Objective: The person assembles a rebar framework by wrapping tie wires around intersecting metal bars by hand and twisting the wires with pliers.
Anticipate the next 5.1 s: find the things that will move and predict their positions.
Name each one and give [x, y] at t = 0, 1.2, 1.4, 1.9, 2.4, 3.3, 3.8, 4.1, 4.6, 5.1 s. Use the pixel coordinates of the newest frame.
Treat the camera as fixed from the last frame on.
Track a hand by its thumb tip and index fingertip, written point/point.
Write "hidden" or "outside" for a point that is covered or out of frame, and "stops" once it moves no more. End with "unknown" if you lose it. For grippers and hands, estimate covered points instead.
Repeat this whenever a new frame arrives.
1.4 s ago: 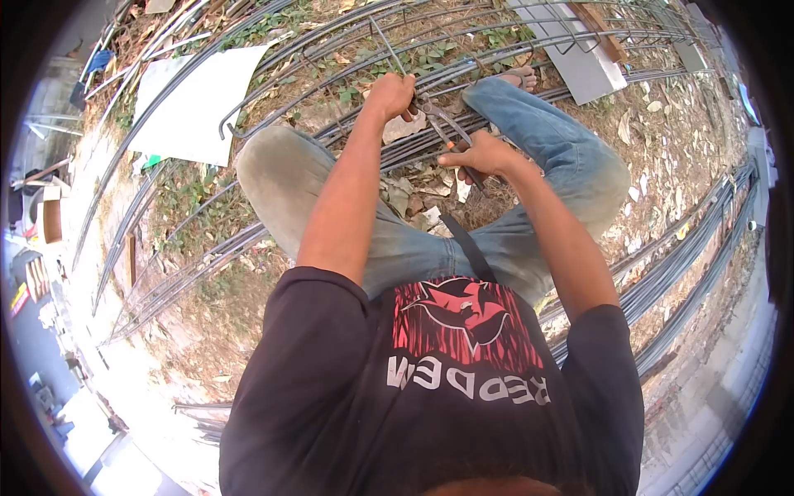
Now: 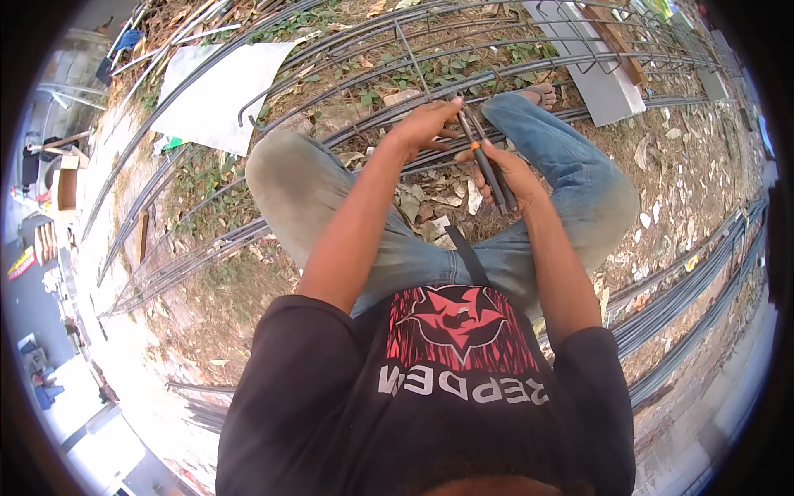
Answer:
metal pliers with orange-banded handles: [481, 155] [446, 158] [446, 158] [446, 158] [446, 158] [446, 158] [446, 158] [446, 158] hidden hidden
short piece of tie wire: [457, 109] [431, 71] [480, 91] [495, 96] [460, 155] [661, 92] [646, 78] [641, 71] [536, 133] [507, 108]
left hand: [460, 102]/[463, 117] [425, 56]/[438, 64] [466, 67]/[479, 75] [495, 70]/[488, 79] [458, 88]/[470, 106] [493, 56]/[492, 63] [495, 59]/[485, 64] [505, 75]/[488, 78] [504, 73]/[490, 82] [500, 76]/[475, 87]
right hand: [487, 139]/[460, 160] [462, 123]/[459, 125] [489, 101]/[466, 110] [501, 115]/[502, 114] [477, 176]/[458, 191] [660, 101]/[641, 90] [649, 89]/[627, 80] [646, 81]/[624, 72] [538, 136]/[531, 141] [506, 116]/[503, 123]

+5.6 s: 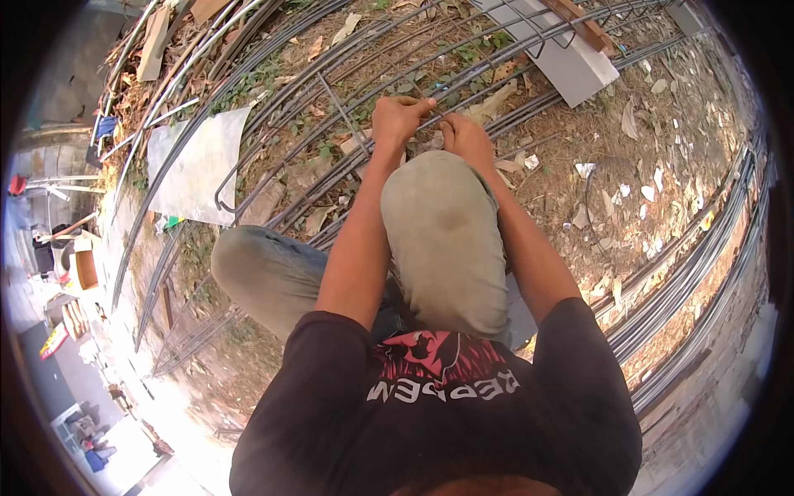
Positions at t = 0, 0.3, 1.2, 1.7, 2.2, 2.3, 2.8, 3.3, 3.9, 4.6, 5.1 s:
metal pliers with orange-banded handles: hidden hidden hidden hidden hidden hidden hidden hidden hidden [399, 185] [434, 152]
short piece of tie wire: [439, 118] [436, 96] [448, 104] [439, 105] [429, 109] [423, 105] [431, 108] [435, 108] [432, 115] hidden hidden
left hand: [431, 99]/[424, 111] [431, 102]/[421, 110] [435, 103]/[422, 109] [435, 103]/[422, 109] [432, 107]/[423, 105] [430, 111]/[423, 105] [430, 102]/[428, 111] [433, 103]/[424, 112] [434, 101]/[426, 112] [309, 71]/[328, 90] [372, 98]/[374, 106]
right hand: [442, 127]/[444, 129] [443, 99]/[442, 90] [461, 106]/[457, 94] [446, 109]/[445, 108] [430, 107]/[444, 118] [415, 97]/[441, 121] [433, 108]/[441, 118] [434, 121]/[445, 117] [437, 115]/[451, 117] [410, 182]/[428, 164] [430, 180]/[438, 163]

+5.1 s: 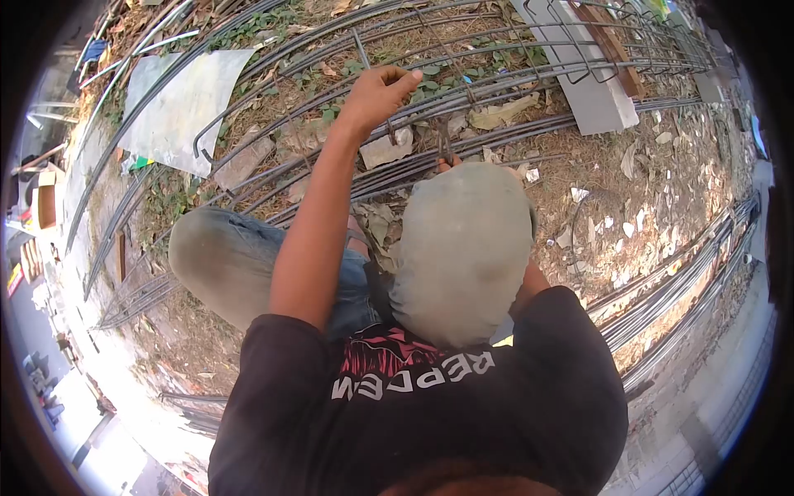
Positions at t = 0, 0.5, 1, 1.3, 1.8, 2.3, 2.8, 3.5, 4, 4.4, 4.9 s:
metal pliers with orange-banded handles: [444, 143] [555, 165] [519, 129] [506, 127] [498, 141] [498, 142] [500, 142] [509, 122] [510, 131] [496, 137] [502, 135]
left hand: [422, 75]/[414, 83] [476, 52]/[453, 73] [474, 55]/[459, 63] [478, 62]/[459, 65] [477, 65]/[456, 69] stops
right hand: [434, 169]/[446, 155] [549, 189]/[541, 189] [537, 158]/[537, 151] [529, 160]/[525, 150] [488, 179]/[504, 165] [504, 160]/[503, 169] [502, 175]/[502, 168] [516, 142]/[529, 124] [530, 156]/[542, 128] [498, 173]/[508, 177] [506, 172]/[519, 169]

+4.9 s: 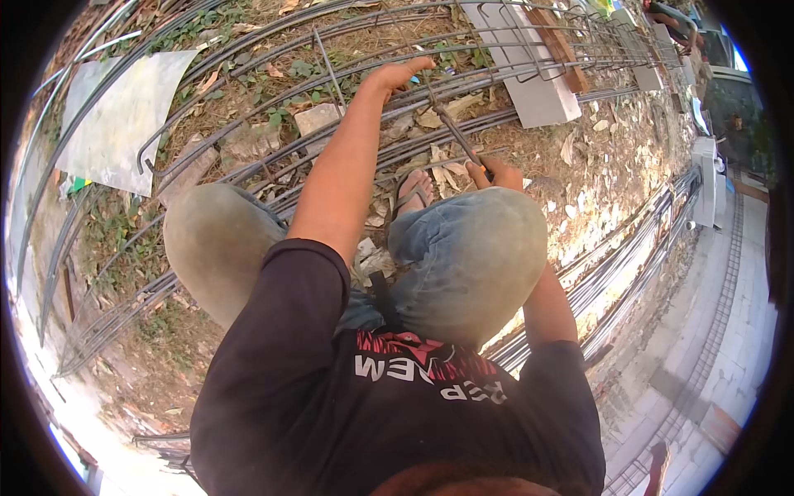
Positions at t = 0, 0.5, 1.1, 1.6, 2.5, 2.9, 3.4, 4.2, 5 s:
metal pliers with orange-banded handles: [458, 134] [457, 140] [483, 207] [483, 207] hidden hidden hidden hidden hidden
long coiled tie wire: hidden hidden [529, 223] [524, 214] [609, 273] [610, 281] [611, 273] [653, 324] [744, 173]
left hand: [437, 66]/[407, 72] [437, 68]/[409, 66] [432, 62]/[392, 72] [443, 84]/[408, 69] [609, 214]/[596, 198] [605, 220]/[589, 202] [593, 208]/[579, 191] [647, 201]/[633, 185] unknown
right hand: [466, 169]/[476, 165] [468, 171]/[481, 149] [497, 217]/[502, 216] [523, 231]/[523, 232] [590, 296]/[593, 291] [605, 312]/[607, 306] [636, 340]/[630, 338] [632, 441]/[635, 440] [662, 297]/[697, 242]

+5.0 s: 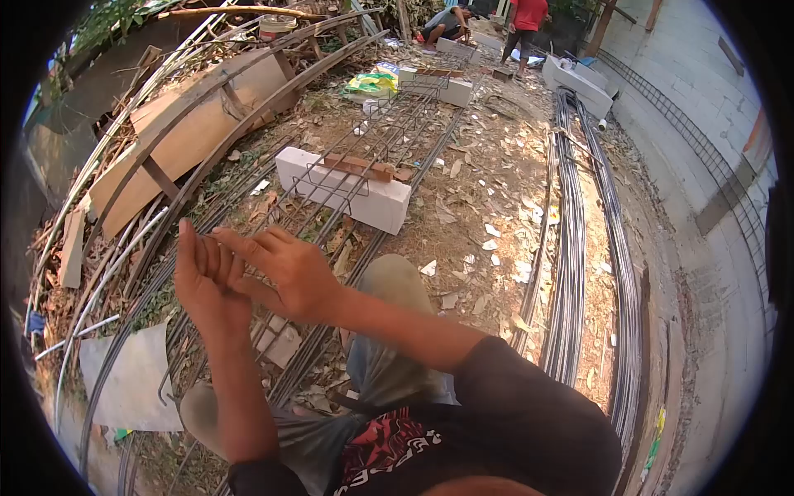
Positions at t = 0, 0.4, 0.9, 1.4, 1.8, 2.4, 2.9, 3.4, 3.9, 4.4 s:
long coiled tie wire: [208, 233] [207, 261] [225, 281] [209, 278] [227, 275] [235, 281] [236, 268] [237, 275] [235, 274] [195, 294]
left hand: [178, 225]/[198, 264] [123, 273]/[129, 296] [233, 296]/[226, 297] [208, 296]/[213, 296] [213, 290]/[223, 298] [233, 288]/[237, 296] [231, 286]/[235, 293] [236, 284]/[242, 293] [236, 276]/[243, 288] [128, 257]/[137, 258]
right hand: [236, 276]/[235, 252] [302, 261]/[292, 251] [237, 271]/[230, 273] [220, 266]/[215, 264] [248, 252]/[239, 248] [247, 269]/[242, 266] [252, 259]/[249, 253] [243, 267]/[240, 262] [238, 270]/[235, 263] [279, 340]/[274, 328]

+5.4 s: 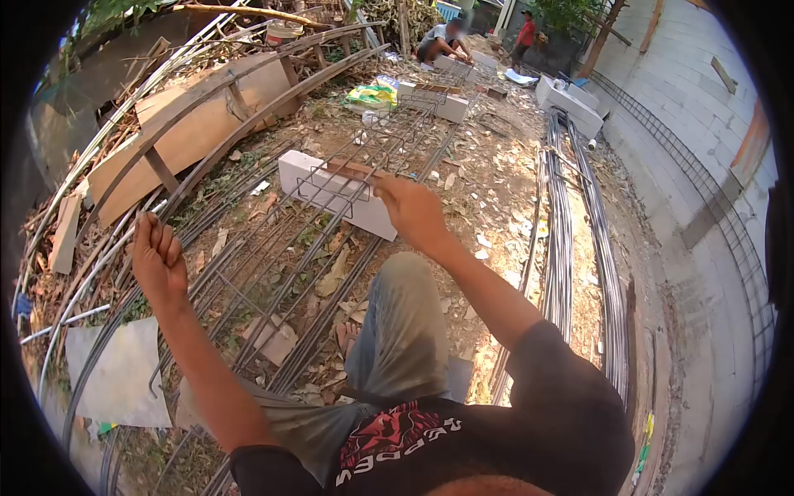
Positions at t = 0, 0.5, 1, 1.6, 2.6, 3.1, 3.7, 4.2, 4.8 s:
long coiled tie wire: [261, 198] [220, 284] [206, 319] [243, 208] [240, 282] [242, 211] [208, 296] [256, 252] [238, 250]
left hand: [139, 216]/[151, 219] [109, 226]/[121, 227] [97, 259]/[104, 261] [180, 210]/[187, 237] [200, 206]/[203, 232] [201, 219]/[203, 242] [158, 225]/[170, 234] [210, 251]/[233, 233] [194, 233]/[202, 258]
right hand: [355, 243]/[353, 236] [350, 359]/[348, 351] [306, 346]/[299, 337] [298, 213]/[303, 206] [294, 333]/[285, 327] [283, 200]/[278, 197] [264, 328]/[260, 331] [276, 241]/[269, 250] [279, 263]/[278, 257]

